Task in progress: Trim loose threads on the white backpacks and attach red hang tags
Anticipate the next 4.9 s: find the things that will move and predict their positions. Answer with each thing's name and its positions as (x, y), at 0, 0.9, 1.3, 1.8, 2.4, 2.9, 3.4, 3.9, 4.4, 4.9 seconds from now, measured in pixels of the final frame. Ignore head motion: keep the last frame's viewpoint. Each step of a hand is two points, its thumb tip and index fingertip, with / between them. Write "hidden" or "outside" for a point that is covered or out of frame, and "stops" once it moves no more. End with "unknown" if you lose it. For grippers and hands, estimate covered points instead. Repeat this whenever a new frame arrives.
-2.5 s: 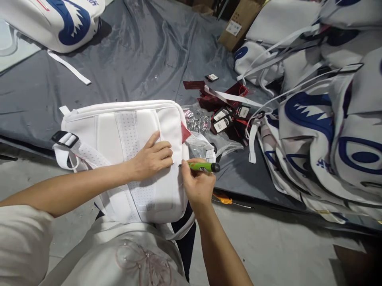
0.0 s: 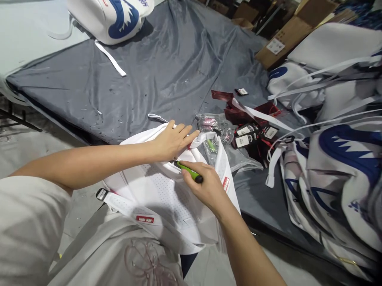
green thread-trimming tool: (189, 172) (182, 168) (183, 169) (184, 168) (170, 175) (174, 171) (168, 169) (162, 164) (162, 163) (166, 165)
left hand: (181, 149)/(198, 132) (171, 149)/(189, 128) (170, 148)/(188, 129) (171, 147)/(188, 129) (154, 159)/(176, 123) (151, 147)/(170, 116) (151, 146)/(165, 112) stops
right hand: (184, 172)/(179, 166) (179, 167)/(173, 161) (178, 167)/(174, 160) (178, 165)/(173, 158) (164, 170)/(158, 164) (169, 169)/(165, 160) (163, 166)/(160, 158) (155, 164)/(150, 154) (155, 161)/(152, 152) (160, 162)/(157, 155)

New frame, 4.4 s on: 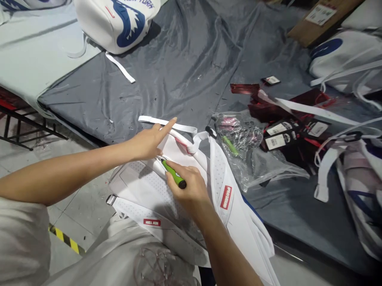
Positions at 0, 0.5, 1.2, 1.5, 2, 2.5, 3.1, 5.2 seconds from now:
white shark-face backpack: (185, 205) (184, 203) (168, 192) (168, 193) (172, 197) (181, 223) (179, 226) hidden
green thread-trimming tool: (173, 173) (177, 176) (166, 164) outside (278, 195) (361, 215) (259, 204) hidden
small black card: hidden hidden hidden hidden (266, 178) (308, 192) (223, 177) hidden
left hand: (159, 151)/(175, 118) (160, 151)/(175, 118) (157, 148)/(168, 119) (160, 144)/(168, 117) (170, 147)/(180, 120) (194, 151)/(202, 111) (168, 168)/(166, 148) unknown
right hand: (165, 171)/(161, 162) (171, 173)/(167, 165) (159, 169)/(154, 161) (359, 217)/(333, 191) (264, 189)/(257, 184) (331, 202)/(322, 193) (235, 187)/(222, 181) unknown

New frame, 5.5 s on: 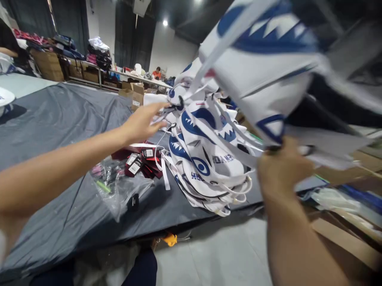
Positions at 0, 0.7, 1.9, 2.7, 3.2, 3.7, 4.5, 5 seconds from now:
white shark-face backpack: (252, 153) (206, 127) (202, 141) stops
green thread-trimming tool: hidden (207, 176) (99, 195) stops
clear plastic bag of small items: (119, 187) (118, 187) (96, 185) stops
bunch of red hang tags: (140, 161) (140, 161) (141, 158) (144, 157) (139, 162) (138, 175) (139, 193) (133, 189)
single red hang tag: (113, 140) (113, 140) (113, 140) (113, 140) (113, 140) (113, 140) (114, 139) (121, 157)
left hand: (167, 117)/(167, 107) (103, 199)/(106, 191) (133, 156)/(133, 158) (154, 155)/(151, 157) (148, 146)/(148, 145) (142, 165)/(142, 165) (122, 142)/(123, 143) unknown

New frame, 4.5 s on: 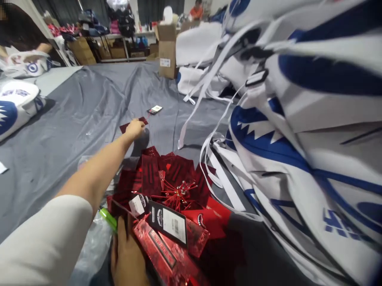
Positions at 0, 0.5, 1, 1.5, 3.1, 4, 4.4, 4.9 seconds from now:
bunch of red hang tags: (170, 211) (160, 205) (171, 208) stops
single red hang tag: (134, 125) (133, 161) hidden outside outside (267, 278) (264, 275) outside
right hand: (115, 242)/(119, 216) (113, 231)/(121, 213) unknown

